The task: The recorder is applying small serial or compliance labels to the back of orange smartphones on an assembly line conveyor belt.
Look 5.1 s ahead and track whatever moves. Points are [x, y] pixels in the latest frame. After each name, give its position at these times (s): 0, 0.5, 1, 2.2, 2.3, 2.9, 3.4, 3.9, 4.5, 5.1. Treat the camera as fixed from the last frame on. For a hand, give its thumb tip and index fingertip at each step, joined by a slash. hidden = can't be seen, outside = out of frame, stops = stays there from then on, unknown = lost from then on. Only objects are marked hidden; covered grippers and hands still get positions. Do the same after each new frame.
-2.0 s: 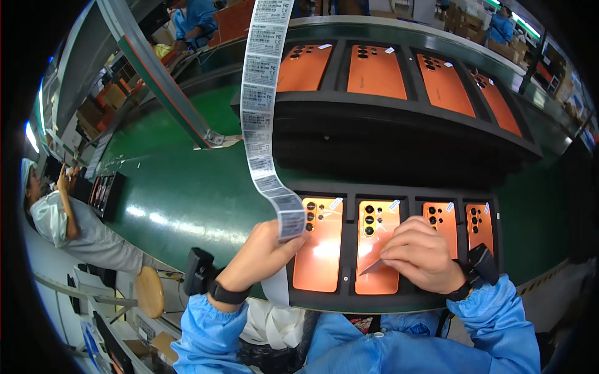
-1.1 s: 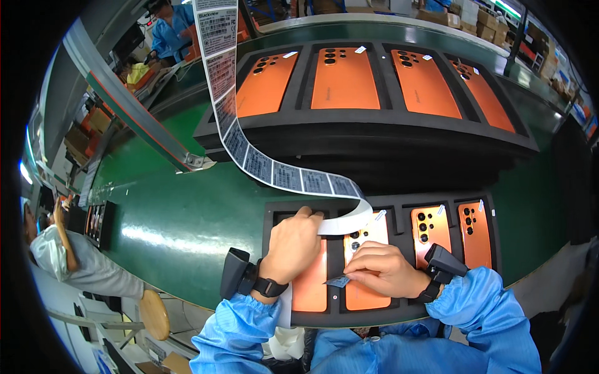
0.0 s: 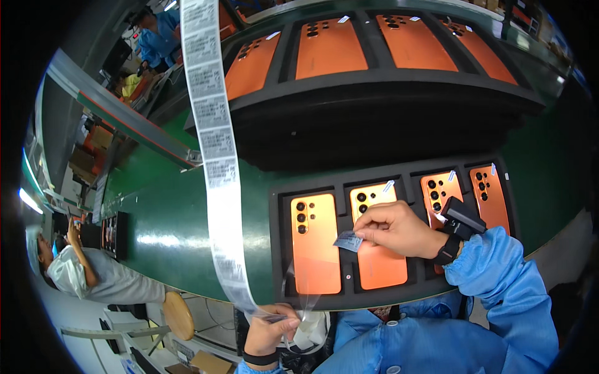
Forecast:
long strip of barcode labels: [221, 168] [303, 193] [268, 202] [284, 198] [276, 199] [284, 197] [285, 197] [282, 195] [278, 192] [272, 140]
small barcode label: [348, 242] [316, 263] [315, 259] [317, 258] [317, 257] [316, 258] [316, 258] [317, 258] [315, 255] [316, 253]
clear protective film with pull tab: [302, 285] [316, 309] [310, 312] [309, 314] [309, 313] [308, 314] [308, 313] [307, 313] [305, 313] [316, 243]
left hand: [296, 322]/[296, 322] [306, 349]/[305, 345] stops
right hand: [360, 234]/[358, 231] [317, 253]/[321, 249] [317, 251]/[320, 247] [318, 249]/[321, 246] [319, 249]/[322, 245] [318, 250]/[321, 245] [319, 251]/[322, 246] [319, 251]/[322, 246] [311, 254]/[310, 220] [349, 282]/[340, 275]

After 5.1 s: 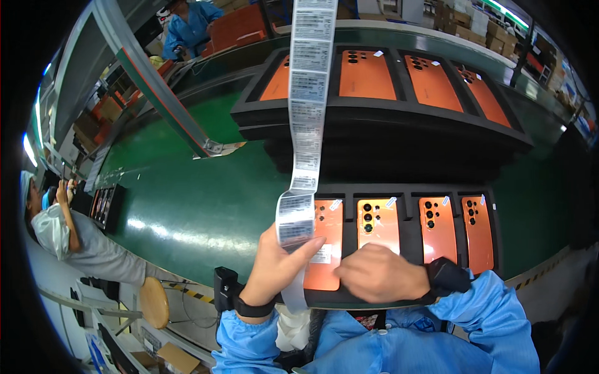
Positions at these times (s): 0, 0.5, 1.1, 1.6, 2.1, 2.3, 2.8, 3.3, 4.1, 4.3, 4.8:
long strip of barcode labels: [307, 140] [305, 159] [279, 164] [273, 157] [266, 132] [272, 128] [275, 126] [264, 121] [255, 110] [252, 106] [252, 106]
small barcode label: hidden [296, 275] [307, 277] [313, 274] [443, 234] [459, 223] [442, 214] [440, 206] [440, 207] [442, 204] [445, 199]
clear protective film with pull tab: [379, 237] [379, 237] [379, 237] [379, 237] [379, 237] [379, 246] [376, 250] [376, 250] [376, 247] stops
left hand: [319, 241]/[312, 221] [308, 298]/[319, 270] [303, 265]/[329, 258] [306, 254]/[331, 252] [366, 215]/[370, 205] [379, 211]/[382, 209] [383, 206]/[379, 202] [384, 208]/[380, 206] [381, 207]/[376, 207] [385, 203]/[381, 204] [386, 202]/[384, 198]
right hand: [351, 280]/[344, 272] [320, 292]/[314, 264] [329, 292]/[319, 283] [336, 288]/[336, 287] [445, 239]/[458, 231] [463, 226]/[474, 221] [446, 218]/[456, 210] [446, 210]/[453, 203] [447, 210]/[455, 203] unknown

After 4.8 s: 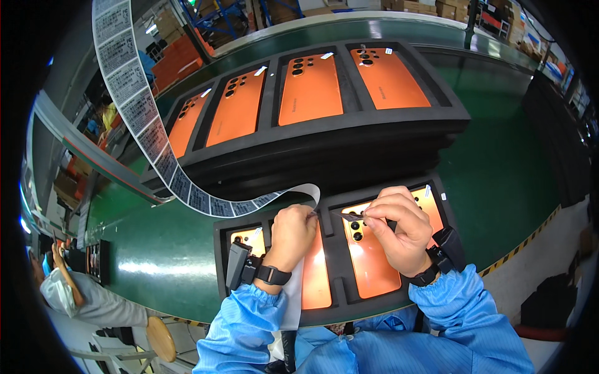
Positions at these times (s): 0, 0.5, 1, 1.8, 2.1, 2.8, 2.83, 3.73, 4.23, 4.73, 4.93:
long strip of barcode labels: [164, 164] [166, 176] [291, 208] [188, 214] [157, 249] [303, 231] [325, 228] [371, 192] [370, 190] stops
small barcode label: [353, 216] [344, 208] [327, 237] [305, 273] [305, 272] [299, 269] [299, 268] [306, 275] stops
clear protective film with pull tab: [313, 264] [291, 296] [292, 303] [294, 313] [302, 320] hidden hidden [322, 305] [325, 304] stops
left hand: [312, 218]/[312, 214] [286, 306]/[286, 302] [287, 359]/[289, 356] [269, 339]/[262, 331] [285, 346]/[280, 337] [320, 356]/[319, 346] [323, 358]/[324, 348] [330, 369]/[333, 357] unknown
right hand: [364, 221]/[370, 211] [356, 209]/[356, 205] [302, 264]/[311, 265] [306, 268]/[314, 266] [306, 267]/[312, 263] [309, 261]/[312, 259] [311, 260]/[314, 257] [316, 266]/[319, 263] stops

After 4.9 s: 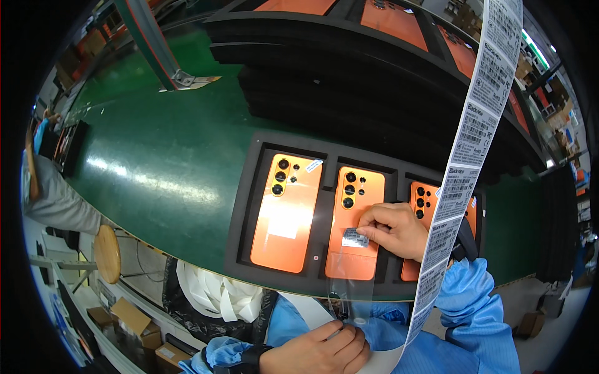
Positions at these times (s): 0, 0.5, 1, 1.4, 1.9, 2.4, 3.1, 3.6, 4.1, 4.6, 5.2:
long strip of barcode labels: [462, 173] [442, 170] [416, 120] [411, 92] [360, 113] [366, 94] [334, 86] [309, 48] [299, 26] [314, 84] [320, 103]
clear protective film with pull tab: [351, 279] [350, 284] [359, 221] [357, 227] [357, 225] [356, 222] [358, 229] [356, 228] [353, 228] [395, 222] [395, 222]
left hand: [351, 358]/[361, 344] [349, 358]/[357, 346] [371, 278]/[386, 266] [358, 165]/[376, 136] [98, 209]/[117, 159] [252, 178]/[260, 159] [359, 189]/[348, 178] [337, 177]/[338, 173] [176, 147]/[201, 145] [329, 276]/[340, 263] [317, 257]/[343, 248]
right hand: [361, 232]/[365, 230] [347, 254]/[359, 215] [380, 196]/[385, 171] [403, 247]/[399, 236] [354, 217]/[356, 184] [372, 184]/[367, 170] [360, 184]/[362, 175] [359, 176]/[359, 168] [337, 213]/[338, 189] [346, 282]/[348, 254] [347, 293]/[339, 285]

